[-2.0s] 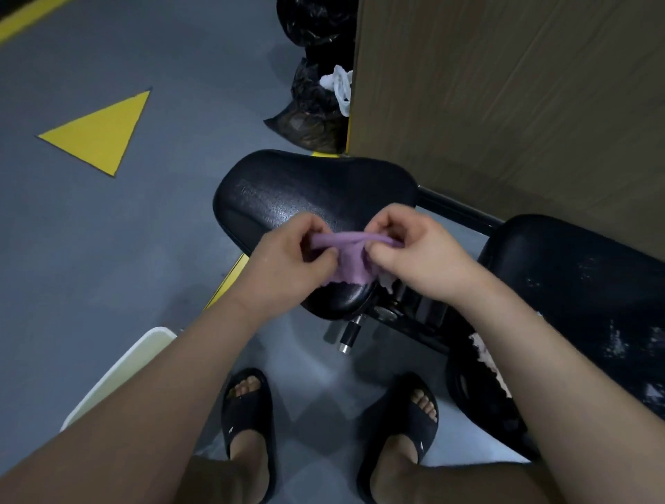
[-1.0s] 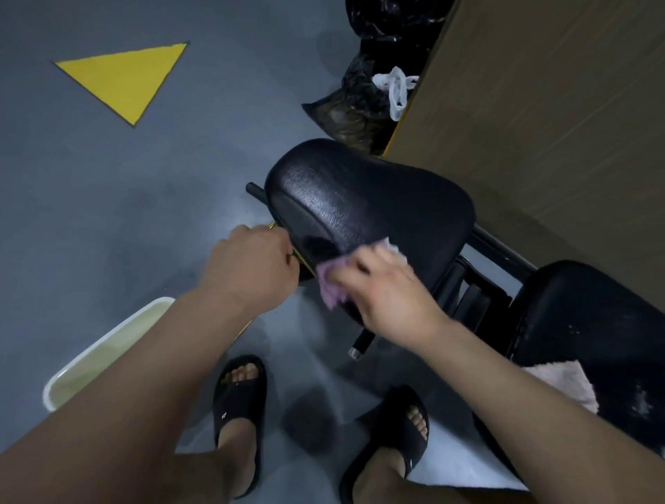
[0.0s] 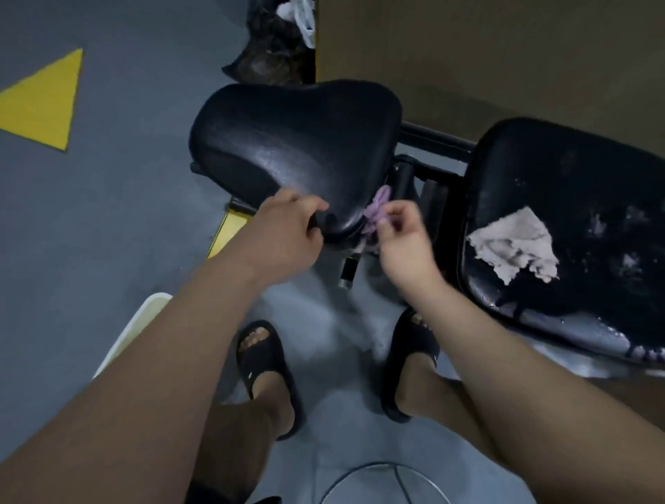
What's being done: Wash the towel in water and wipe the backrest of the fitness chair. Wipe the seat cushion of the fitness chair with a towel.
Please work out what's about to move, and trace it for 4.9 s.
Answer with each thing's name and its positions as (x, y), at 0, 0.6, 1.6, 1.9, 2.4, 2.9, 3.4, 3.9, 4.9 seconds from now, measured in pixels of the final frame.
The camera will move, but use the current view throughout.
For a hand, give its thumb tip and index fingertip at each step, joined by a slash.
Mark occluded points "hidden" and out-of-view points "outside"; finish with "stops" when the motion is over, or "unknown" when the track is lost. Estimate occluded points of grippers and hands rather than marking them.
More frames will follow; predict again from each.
purple cloth: (377, 208) (367, 233) (338, 223) (335, 166) (350, 178) stops
off-white ragged cloth: (515, 245) (515, 245) (515, 245) (515, 245) (522, 258) (522, 246) (536, 229) (555, 258) (572, 278)
left hand: (314, 227)/(323, 202) (310, 253)/(327, 217) (255, 226)/(261, 229) (277, 218)/(282, 217) (469, 247)/(469, 241) (549, 255)/(527, 231) (565, 189)/(557, 209) (586, 244)/(609, 226) (610, 273)/(581, 290)
right hand: (388, 217)/(387, 208) (376, 241)/(377, 238) (357, 251)/(337, 243) (332, 197)/(336, 158) (563, 336)/(540, 316) (581, 289)/(570, 275) (618, 213)/(623, 214) (644, 247)/(635, 260) (658, 276)/outside

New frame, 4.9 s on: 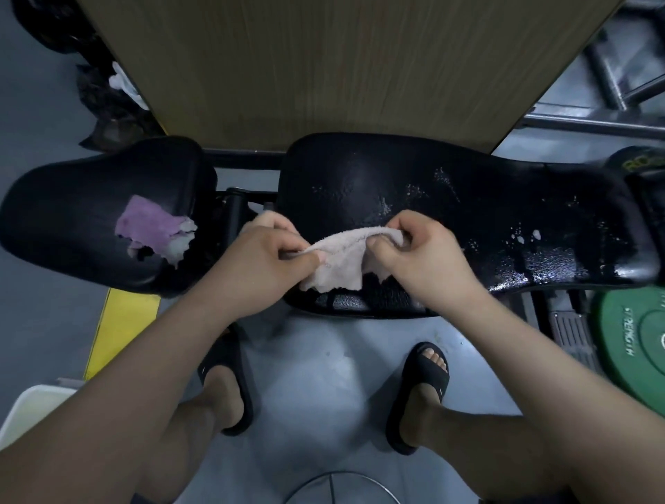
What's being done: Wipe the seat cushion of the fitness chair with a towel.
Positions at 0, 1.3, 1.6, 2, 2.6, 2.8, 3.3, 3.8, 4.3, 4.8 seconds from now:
off-white ragged cloth: (345, 257) (309, 272) (305, 260) (306, 256) (293, 283) (284, 279) (292, 232) (280, 224) (277, 236) (276, 234)
left hand: (325, 251)/(313, 271) (281, 290)/(273, 272) (287, 286)/(270, 260) (287, 285)/(271, 261) (248, 284)/(255, 272) (238, 282)/(247, 275) (293, 279)/(276, 266) (305, 284)/(280, 268) (300, 281)/(274, 267) (299, 280)/(273, 266)
right hand: (376, 239)/(388, 249) (302, 278)/(303, 274) (299, 252)/(297, 252) (300, 246)/(304, 247) (285, 280)/(288, 273) (263, 260)/(265, 257) (278, 221)/(277, 215) (271, 223)/(271, 215) (286, 237)/(266, 235) (286, 235)/(262, 233)

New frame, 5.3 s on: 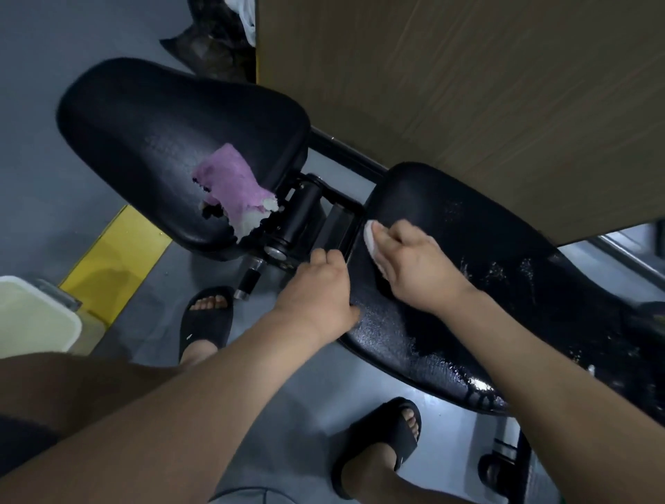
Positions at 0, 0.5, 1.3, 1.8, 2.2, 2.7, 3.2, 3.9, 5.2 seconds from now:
off-white ragged cloth: (372, 239) (384, 188) (384, 178) (383, 169) (389, 162) (411, 160) (445, 177) (405, 168) (462, 202)
left hand: (362, 309)/(338, 268) (380, 315)/(378, 226) (387, 305)/(379, 219) (388, 304)/(381, 217) (388, 301)/(383, 220) (389, 276)/(384, 202) (388, 277)/(381, 205) stops
right hand: (381, 255)/(376, 221) (394, 197)/(385, 185) (395, 179)/(381, 168) (390, 164)/(377, 162) (394, 162)/(388, 158) (410, 153)/(408, 160) (444, 171)/(441, 182) (420, 184)/(406, 174) (475, 184)/(477, 188)

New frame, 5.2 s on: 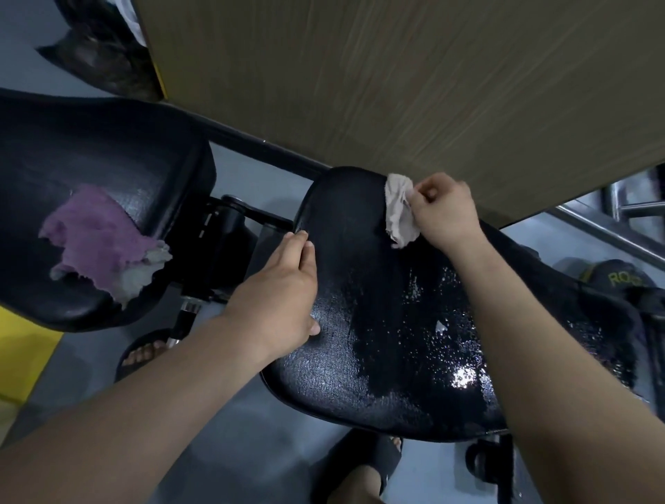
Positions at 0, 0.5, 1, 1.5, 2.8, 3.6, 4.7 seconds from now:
off-white ragged cloth: (400, 209) (400, 207) (385, 200) (360, 212) (343, 257) (329, 280) (296, 305)
left hand: (321, 316)/(306, 230) (322, 315)/(308, 229) (321, 327)/(310, 229) (323, 332)/(313, 226) (314, 356)/(313, 238) (303, 359)/(304, 246) (257, 297)/(285, 248)
right hand: (411, 187)/(413, 191) (421, 193)/(422, 179) (394, 196)/(390, 189) (376, 218)/(364, 195) (360, 262)/(341, 239) (345, 283)/(329, 258) (315, 309)/(287, 295)

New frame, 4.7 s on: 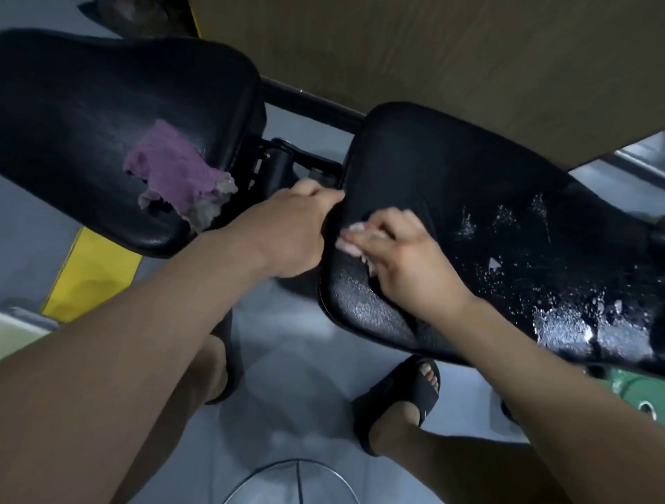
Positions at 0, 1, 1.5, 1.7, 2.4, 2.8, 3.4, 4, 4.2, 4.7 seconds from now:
off-white ragged cloth: (353, 242) (435, 281) (441, 240) (403, 293) (436, 210) (429, 198) (394, 228) (395, 296) (414, 278) (441, 349)
left hand: (318, 231)/(341, 187) (386, 313)/(393, 227) (380, 315)/(400, 207) (381, 312)/(399, 205) (385, 314)/(386, 193) (388, 312)/(386, 191) (387, 311)/(372, 187) (387, 308)/(376, 191) (384, 303)/(382, 208) (425, 324)/(430, 248)
right hand: (371, 246)/(345, 232) (448, 300)/(446, 265) (453, 266)/(446, 241) (416, 320)/(403, 290) (439, 234)/(438, 212) (436, 208)/(429, 192) (409, 251)/(391, 228) (409, 323)/(399, 293) (418, 299)/(418, 278) (446, 367)/(443, 343)

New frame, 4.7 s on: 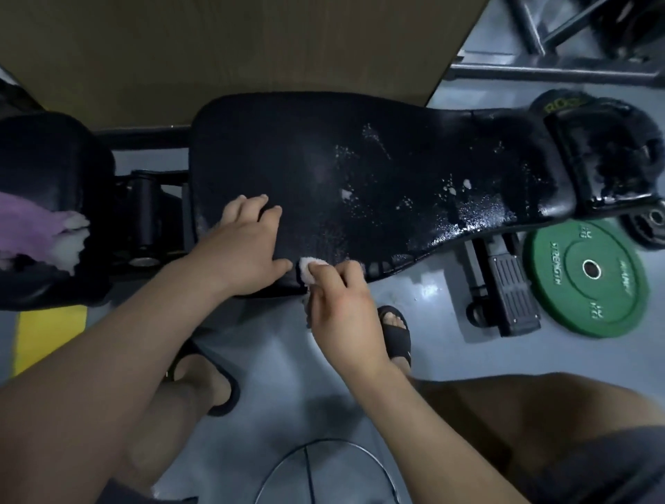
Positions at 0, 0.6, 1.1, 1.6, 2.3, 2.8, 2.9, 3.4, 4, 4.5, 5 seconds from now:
off-white ragged cloth: (311, 273) (344, 291) (363, 293) (358, 295) (251, 302) (261, 304) (309, 298) (284, 298) (244, 309) (202, 298) (196, 281)
left hand: (292, 260)/(275, 200) (306, 270)/(298, 208) (312, 272)/(301, 208) (297, 277)/(299, 214) (230, 290)/(236, 231) (209, 290)/(222, 237) (211, 287)/(222, 238) (218, 293)/(225, 240) (276, 304)/(271, 309) (222, 290)/(199, 301) (208, 289)/(197, 280)
right hand: (319, 286)/(311, 269) (347, 300)/(352, 287) (382, 278)/(381, 287) (368, 286)/(377, 289) (258, 312)/(260, 300) (278, 313)/(277, 301) (305, 302)/(303, 293) (293, 303)/(297, 306) (263, 303)/(248, 310) (236, 270)/(230, 261) (232, 262)/(238, 251)

